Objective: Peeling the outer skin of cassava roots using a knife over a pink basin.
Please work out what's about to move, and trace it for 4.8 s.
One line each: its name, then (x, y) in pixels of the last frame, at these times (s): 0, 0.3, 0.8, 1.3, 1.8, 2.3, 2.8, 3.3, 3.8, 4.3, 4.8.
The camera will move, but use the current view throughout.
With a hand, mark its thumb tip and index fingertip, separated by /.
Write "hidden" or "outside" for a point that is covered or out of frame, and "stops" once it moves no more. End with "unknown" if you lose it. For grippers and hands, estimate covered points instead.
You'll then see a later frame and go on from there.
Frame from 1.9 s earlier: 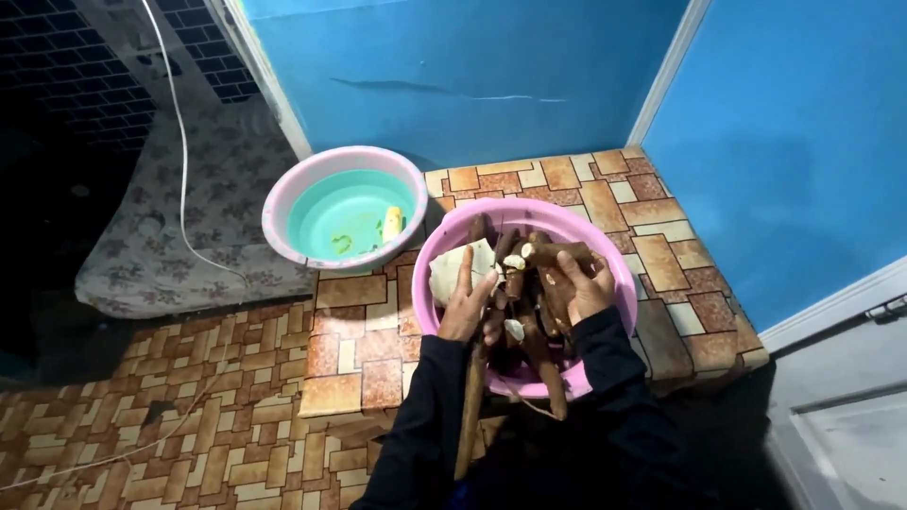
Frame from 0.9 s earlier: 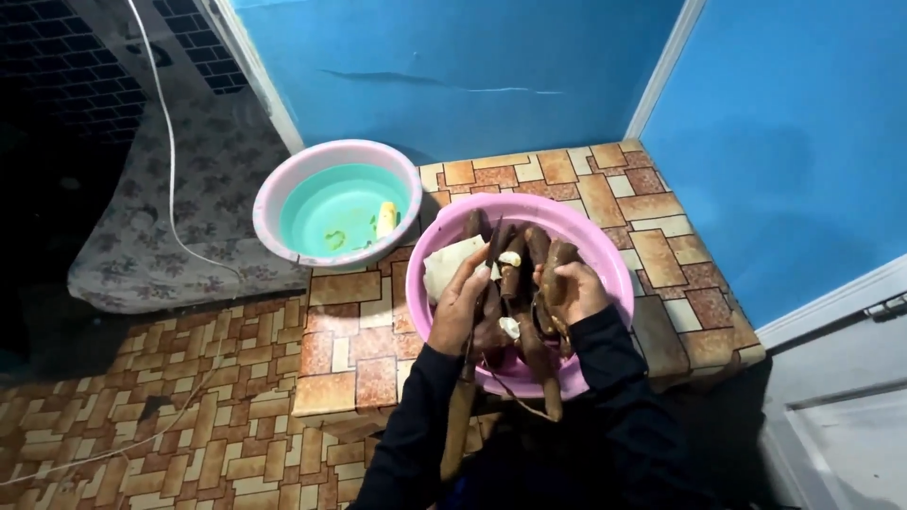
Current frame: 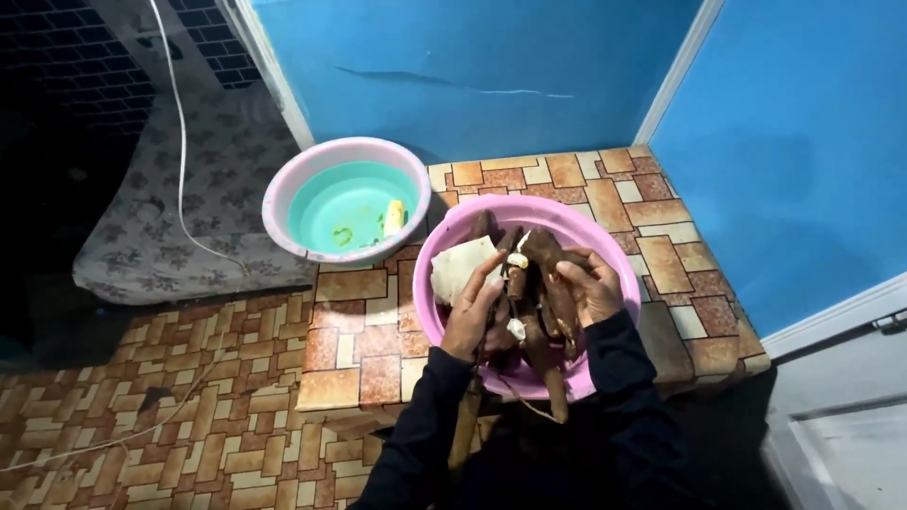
long knife with wooden handle: (479, 361) (481, 363) (482, 359) (480, 354) (521, 367) (526, 367) (524, 366) (520, 363) (519, 366) (502, 361) (510, 362)
short cassava root piece: (550, 255) (553, 247) (561, 237) (548, 258) (562, 267) (565, 266) (566, 262) (564, 263) (561, 264) (556, 265) (551, 263)
left hand: (493, 279)/(498, 254) (500, 279)/(509, 253) (503, 284)/(509, 254) (500, 267)/(516, 247) (575, 313)/(555, 264) (576, 311)/(562, 268) (575, 308)/(563, 269) (569, 304)/(555, 267) (563, 300)/(549, 265) (526, 289)/(543, 286) (556, 300)/(541, 260)
right hand: (563, 266)/(572, 252) (572, 244)/(569, 233) (583, 237)/(585, 237) (565, 239)/(576, 231) (578, 235)/(559, 245) (580, 235)/(561, 254) (582, 238)/(573, 254) (577, 237)/(568, 254) (579, 240)/(575, 249) (578, 237)/(565, 244) (566, 244)/(558, 246)

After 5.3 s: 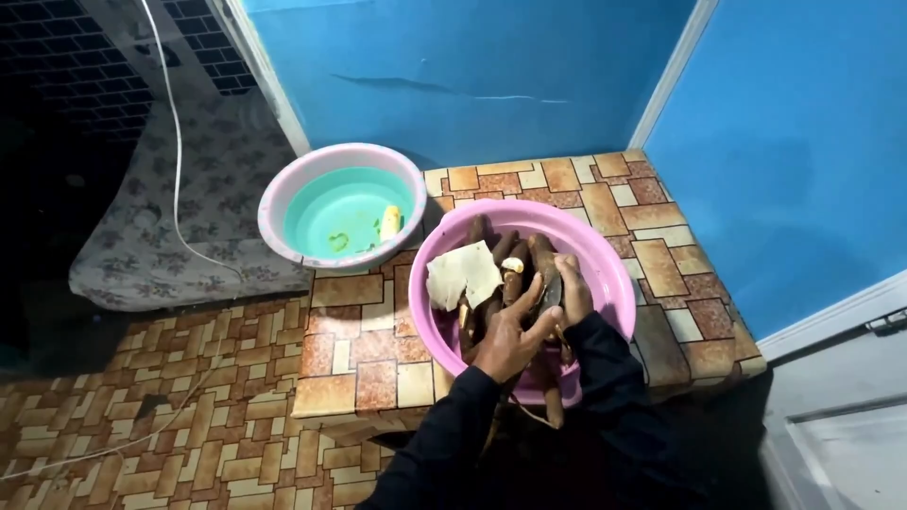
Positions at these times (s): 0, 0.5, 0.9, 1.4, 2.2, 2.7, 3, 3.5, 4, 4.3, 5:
long knife with wooden handle: (512, 375) (508, 377) (508, 374) (504, 373) (486, 369) stops
left hand: (560, 311)/(542, 272) (552, 314)/(540, 276) (548, 306)/(536, 273) (541, 304)/(532, 277) (525, 271)/(513, 325) (538, 297)/(533, 268) (545, 303)/(537, 266) (540, 297)/(536, 271) (533, 301)/(529, 269) (539, 305)/(533, 268) (523, 296)/(526, 274)
right hand: (545, 305)/(554, 255) (559, 260)/(549, 260) (557, 261)/(554, 255) (561, 260)/(555, 253) (573, 261)/(563, 256) (567, 260)/(560, 254) (564, 259)/(555, 254) (555, 263)/(552, 255) (558, 263)/(548, 255) stops

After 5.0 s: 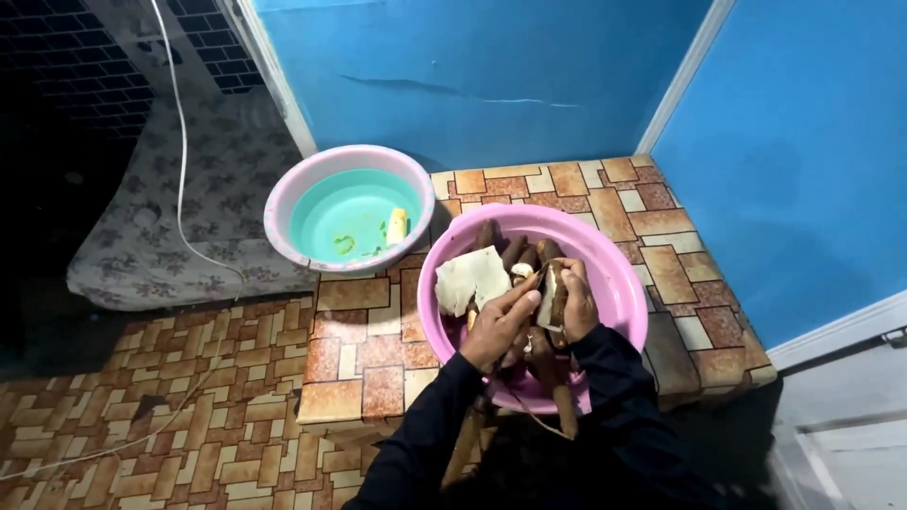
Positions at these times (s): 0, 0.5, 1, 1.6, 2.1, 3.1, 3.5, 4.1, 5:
long knife with wooden handle: (495, 373) (496, 375) (496, 376) (499, 375) (493, 374) (491, 345) (496, 336) (492, 340) (489, 359)
short cassava root piece: (554, 295) (551, 294) (550, 294) (547, 293) (547, 292) (536, 254) (535, 255) (536, 256) (541, 260)
left hand: (529, 297)/(533, 275) (543, 308)/(540, 270) (545, 309)/(541, 271) (551, 307)/(543, 274) (538, 301)/(534, 281) (519, 236)/(524, 230) (527, 236)/(527, 229) (524, 241)/(524, 238) (516, 261)/(527, 260)
right hand: (568, 267)/(557, 260) (561, 269)/(549, 263) (562, 269)/(551, 263) (559, 270)/(552, 265) (554, 265)/(552, 254) (544, 223)/(541, 217) (541, 224)/(536, 222) (541, 235)/(542, 228) (558, 234)/(547, 228)

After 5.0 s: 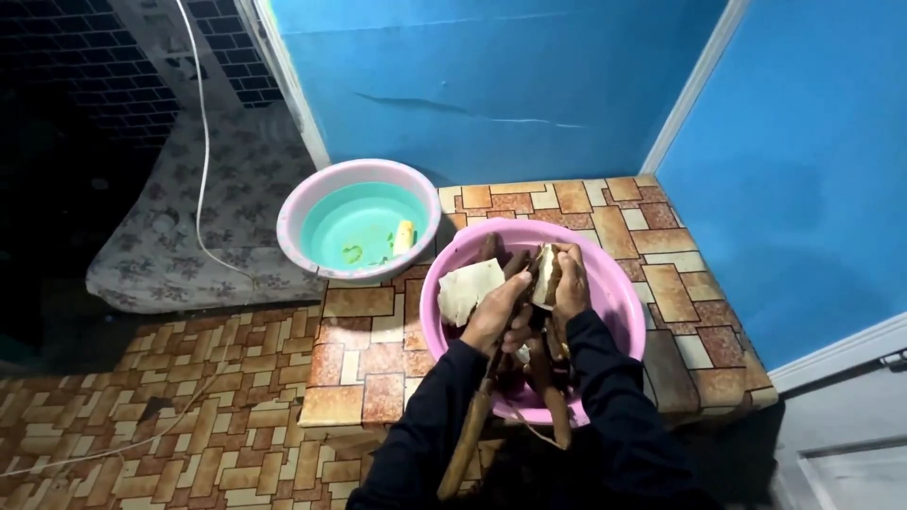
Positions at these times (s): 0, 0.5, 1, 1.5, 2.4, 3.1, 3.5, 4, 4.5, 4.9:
left hand: (522, 275)/(533, 275) (518, 255)/(505, 313) (513, 259)/(504, 315) (534, 281)/(533, 272) (542, 294)/(541, 278) (529, 285)/(534, 273) (523, 281)/(535, 280) (520, 276)/(529, 272) (513, 261)/(504, 322) (500, 262)/(500, 319)
right hand: (564, 251)/(553, 245) (546, 251)/(548, 250) (554, 243)/(555, 259) (565, 239)/(565, 264) (563, 244)/(558, 252) (563, 241)/(554, 259) (561, 250)/(551, 257) (543, 247)/(545, 245) (548, 250)/(546, 253) (562, 250)/(548, 250)

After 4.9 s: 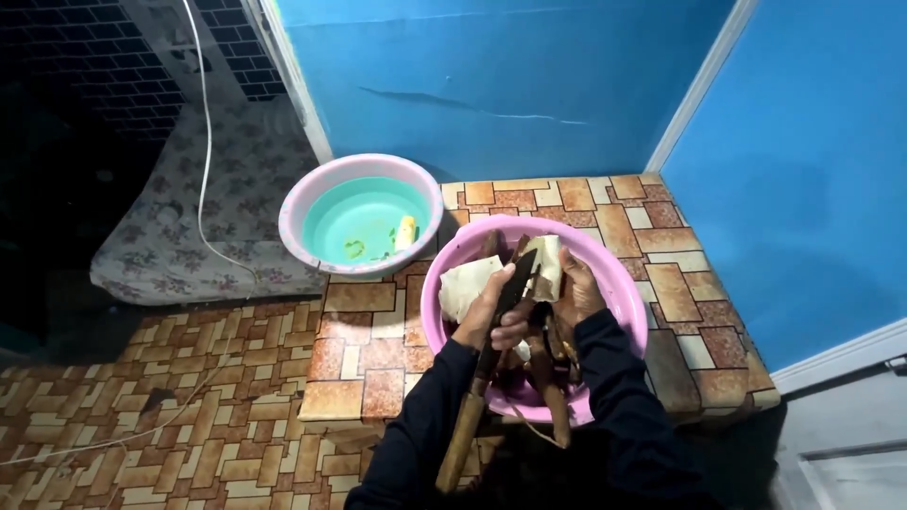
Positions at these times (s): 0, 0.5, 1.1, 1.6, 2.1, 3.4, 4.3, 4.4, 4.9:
long knife with wooden handle: (485, 366) (497, 367) (502, 376) stops
left hand: (502, 257)/(502, 315) (540, 288)/(540, 272) (559, 307)/(537, 268) (555, 302)/(544, 274) (557, 301)/(542, 270) (554, 301)/(538, 278) (552, 297)/(540, 280) (544, 293)/(536, 281) (555, 309)/(542, 272)
right hand: (564, 247)/(550, 247) (561, 237)/(563, 245) (560, 240)/(566, 256) stops

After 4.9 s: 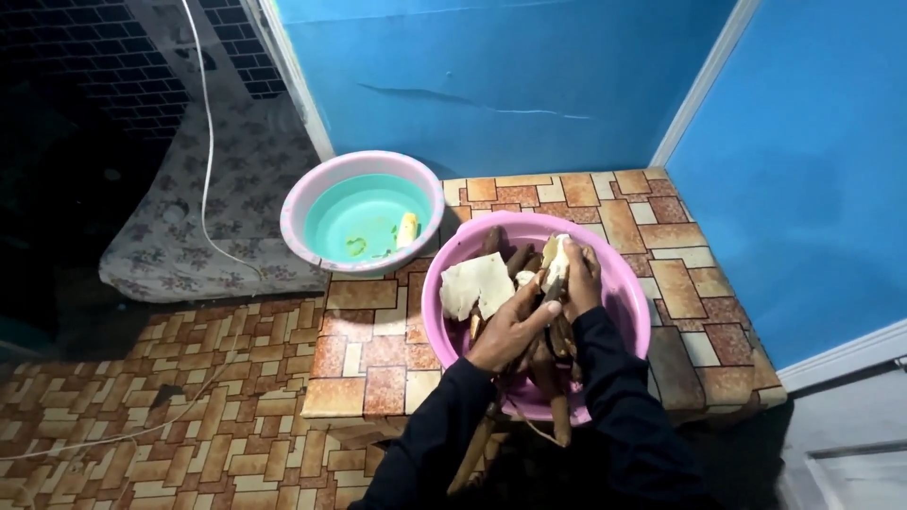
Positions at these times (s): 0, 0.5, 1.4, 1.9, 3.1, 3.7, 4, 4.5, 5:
long knife with wooden handle: (505, 380) (506, 385) (492, 376) (495, 379) (487, 377) stops
short cassava root piece: (557, 265) (553, 268) (553, 266) (551, 268) (548, 268) (541, 269) (538, 268) (537, 268) (531, 269)
left hand: (558, 309)/(545, 271) (562, 306)/(544, 272) (525, 287)/(539, 298) (531, 290)/(533, 278) (518, 268)/(511, 332) (522, 288)/(528, 283) (519, 288)/(527, 287) (514, 270)/(512, 320) (510, 276)/(518, 278)
right hand: (564, 239)/(568, 257) (557, 243)/(564, 258) (561, 237)/(564, 253) (555, 238)/(559, 249) (565, 242)/(554, 246) (553, 242)/(552, 250) (555, 248)/(554, 256) (556, 239)/(545, 241) (524, 258)/(536, 253)

